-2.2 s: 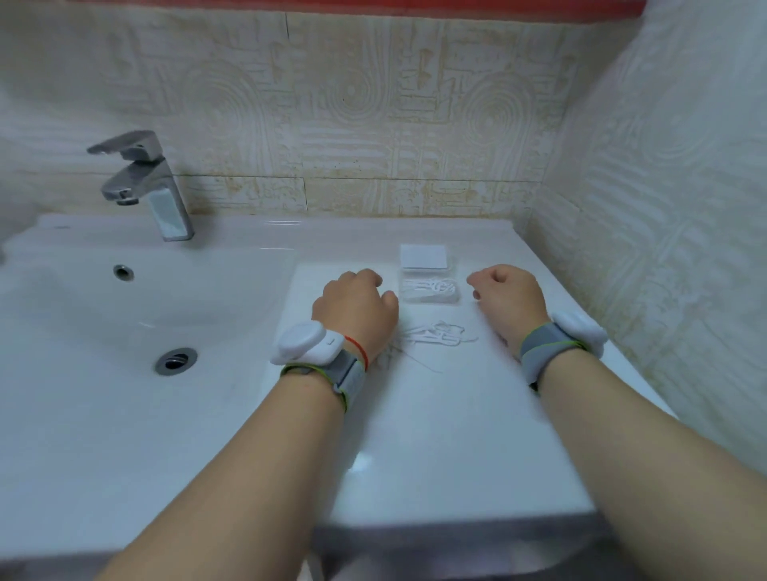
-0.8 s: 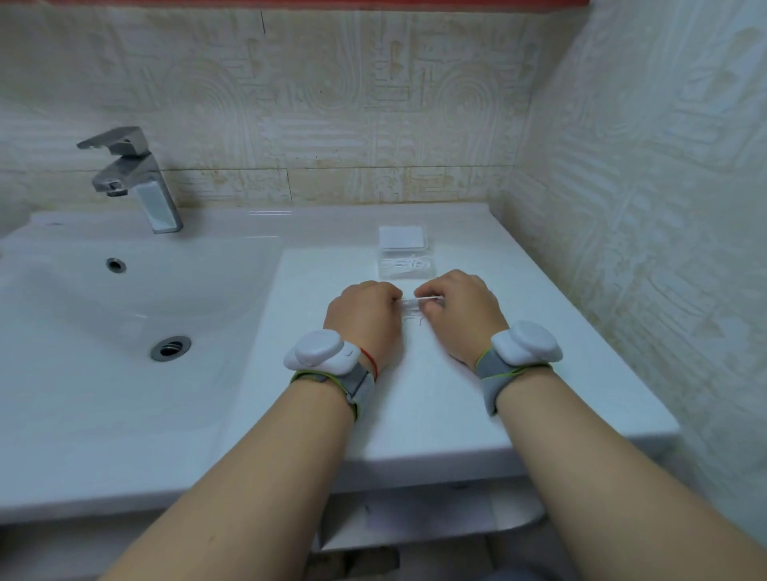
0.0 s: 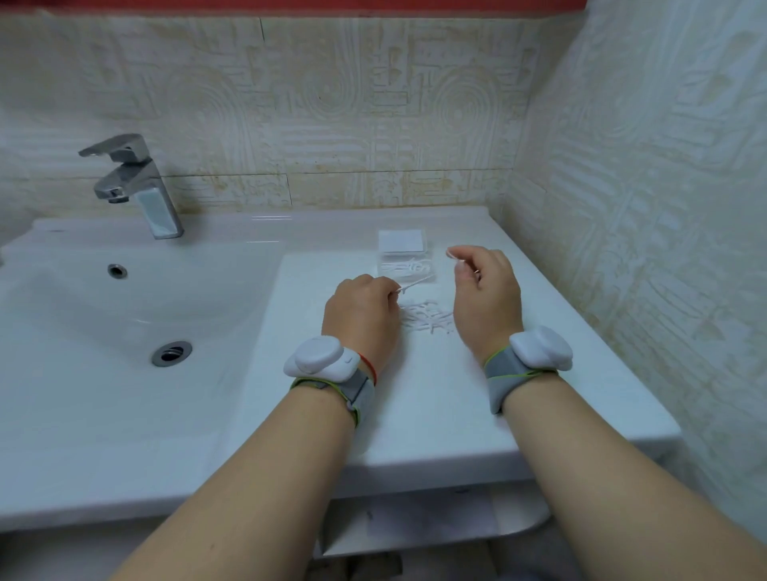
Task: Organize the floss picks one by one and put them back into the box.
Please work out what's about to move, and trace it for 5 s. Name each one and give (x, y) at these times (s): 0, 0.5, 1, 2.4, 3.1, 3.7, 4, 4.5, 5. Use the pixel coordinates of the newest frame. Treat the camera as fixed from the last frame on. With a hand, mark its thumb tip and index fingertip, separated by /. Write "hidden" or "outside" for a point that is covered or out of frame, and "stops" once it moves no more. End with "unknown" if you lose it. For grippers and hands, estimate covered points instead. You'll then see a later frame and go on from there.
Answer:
bunch of white floss picks: (409, 285) (406, 280) (398, 278) (389, 275) (394, 264) (410, 278) (384, 265) (386, 270) (408, 274)
left hand: (386, 290)/(394, 286) (389, 276)/(397, 274) (392, 278)/(390, 257) (370, 283)/(383, 270) (377, 274)/(388, 262) (398, 284)/(413, 284) (366, 278)/(377, 279) (366, 280)/(379, 278) (393, 284)/(409, 271)
right hand: (463, 264)/(450, 251) (422, 280)/(409, 271) (415, 293)/(420, 273) (413, 312)/(409, 297) (422, 287)/(404, 274) (409, 278)/(419, 272) (427, 294)/(422, 271) (420, 286)/(411, 285) (416, 281)/(414, 278)

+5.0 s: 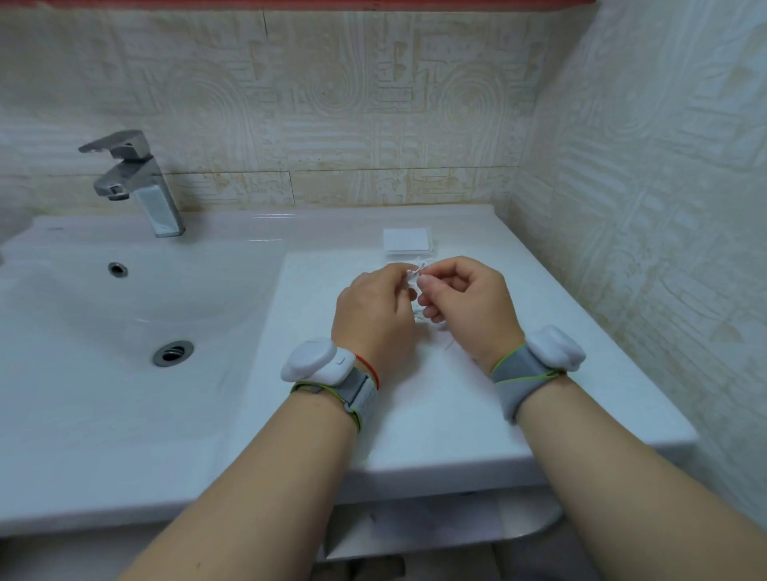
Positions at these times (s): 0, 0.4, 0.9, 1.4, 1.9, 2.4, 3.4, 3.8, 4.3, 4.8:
bunch of white floss picks: (415, 273) (417, 276) (418, 280) (422, 282) (423, 278) (407, 197) (406, 253) (406, 257) (408, 258) (409, 262)
left hand: (400, 284)/(415, 271) (398, 289)/(424, 281) (413, 288)/(416, 278) (410, 284)/(410, 299) (420, 282)/(420, 292) (417, 211)/(427, 211) (384, 247)/(385, 251) (387, 251)/(381, 247) (387, 252)/(378, 247) (387, 250)/(369, 241)
right hand: (422, 280)/(421, 277) (428, 271)/(430, 270) (430, 268)/(433, 270) (427, 267)/(420, 264) (424, 269)/(414, 265) (420, 225)/(413, 223) (418, 250)/(413, 251) (416, 257)/(416, 259) (426, 251)/(422, 255) (449, 239)/(445, 245)

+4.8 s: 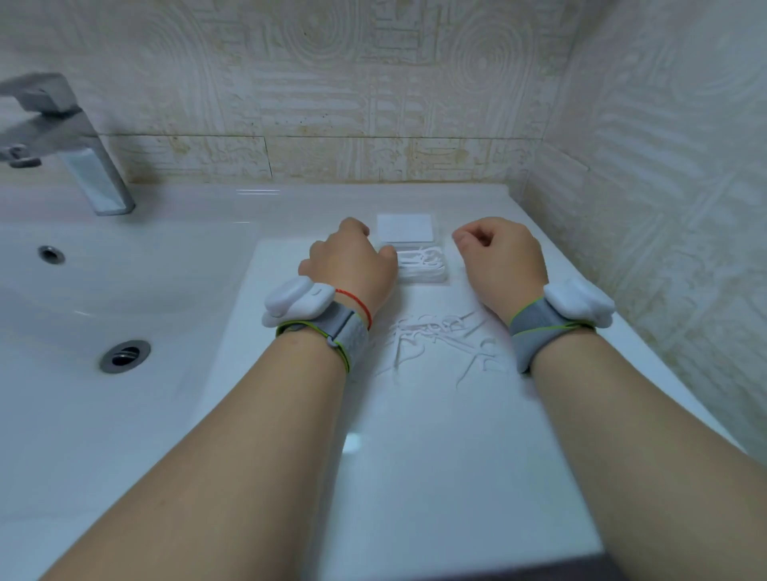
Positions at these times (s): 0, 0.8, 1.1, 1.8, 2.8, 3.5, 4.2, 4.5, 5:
bunch of white floss picks: hidden hidden hidden (433, 319) (440, 245) (415, 193) (399, 190) (392, 196) (437, 202)
left hand: (383, 241)/(362, 229) (436, 352)/(410, 332) (433, 337)/(423, 309) (398, 320)/(417, 301) (414, 253)/(423, 263) (414, 202)/(420, 200) (400, 194)/(400, 189) (391, 195)/(401, 193) (429, 215)/(442, 209)
right hand: (462, 230)/(457, 237) (431, 282)/(416, 280) (478, 299)/(455, 281) (457, 312)/(439, 311) (464, 230)/(455, 234) (429, 190)/(426, 183) (410, 204)/(411, 198) (442, 188)/(441, 184) (437, 184)/(427, 200)

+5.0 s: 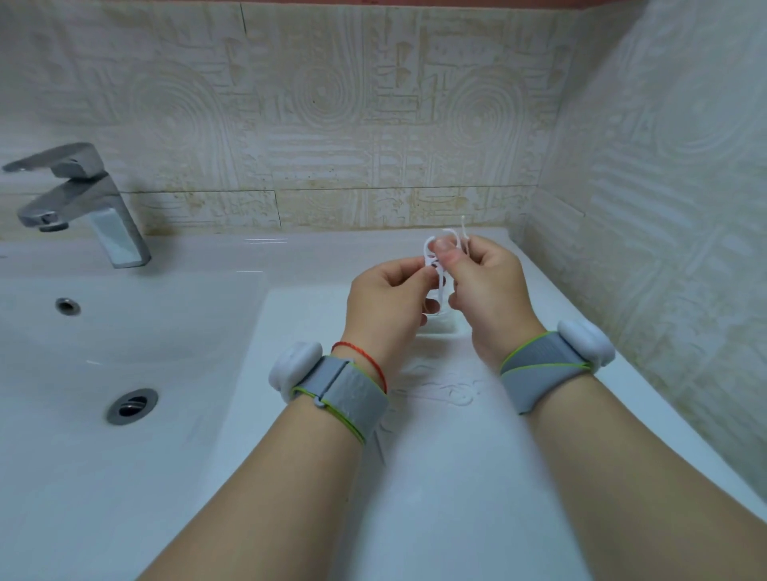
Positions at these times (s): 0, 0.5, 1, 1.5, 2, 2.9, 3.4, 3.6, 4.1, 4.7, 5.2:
bunch of white floss picks: (440, 255) (463, 264) (434, 258) (409, 249) (414, 250) (426, 252) (416, 246) (421, 245) (432, 254) (444, 257) (437, 261)
left hand: (433, 267)/(445, 263) (445, 280)/(452, 273) (432, 264)/(441, 255) (408, 259)/(416, 251) (412, 260)/(420, 253) (432, 277)/(429, 251) (427, 272)/(425, 250) (430, 273)/(430, 251) (433, 270)/(441, 255) (431, 266)/(438, 244) (415, 278)/(433, 262)
right hand: (439, 238)/(430, 253) (483, 226)/(484, 246) (441, 240)/(438, 259) (437, 249)/(415, 255) (421, 251)/(413, 261) (428, 253)/(412, 273) (414, 251)/(416, 250) (418, 254)/(422, 245) (429, 243)/(425, 244) (437, 243)/(443, 234) (443, 246)/(432, 243)

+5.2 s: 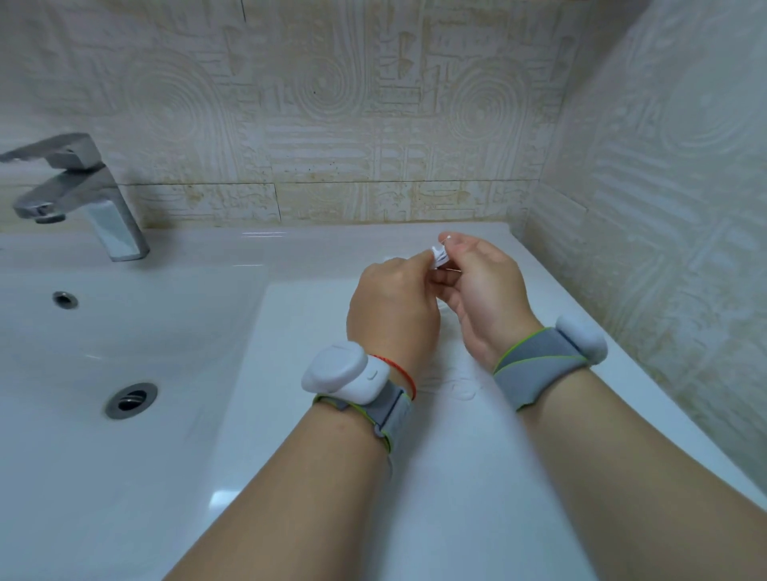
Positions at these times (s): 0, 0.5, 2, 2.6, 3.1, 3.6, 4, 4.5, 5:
bunch of white floss picks: (440, 255) (437, 256) (420, 255) (432, 253) (429, 254) (424, 249) (427, 252) (432, 257) (432, 257)
left hand: (418, 272)/(436, 256) (414, 273)/(428, 255) (412, 278)/(431, 269) (424, 264)/(438, 271) (425, 261)/(435, 278) (417, 263)/(437, 274) (421, 259)/(439, 276) (426, 259)/(442, 275) (428, 263)/(446, 267)
right hand: (446, 240)/(435, 236) (444, 247)/(433, 240) (419, 254)/(421, 232) (428, 250)/(433, 231) (435, 237)/(421, 233) (437, 243)/(432, 229) (424, 248)/(427, 229) (435, 234)/(426, 232) (435, 240)/(421, 236)

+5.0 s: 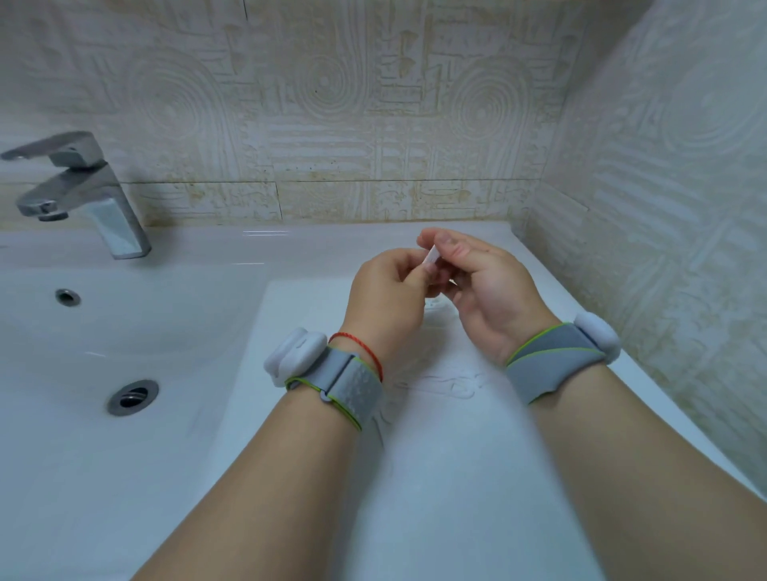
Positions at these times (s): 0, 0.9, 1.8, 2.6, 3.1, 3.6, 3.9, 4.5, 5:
bunch of white floss picks: (431, 256) (430, 259) (429, 261) (426, 242) (391, 232) (422, 280) (418, 306) stops
left hand: (428, 262)/(446, 266) (435, 264)/(440, 277) (432, 265)/(443, 284) (426, 252)/(442, 253) (409, 240)/(419, 238) (358, 259)/(362, 241) (369, 270)/(378, 255) (390, 297)/(396, 300) (385, 292)/(380, 301)
right hand: (435, 240)/(420, 236) (429, 241)/(410, 242) (430, 241)/(409, 245) (449, 229)/(435, 234) (403, 261)/(395, 254) (435, 282)/(431, 284) (428, 290)/(424, 283) (424, 294)/(424, 300) (438, 297)/(442, 286)

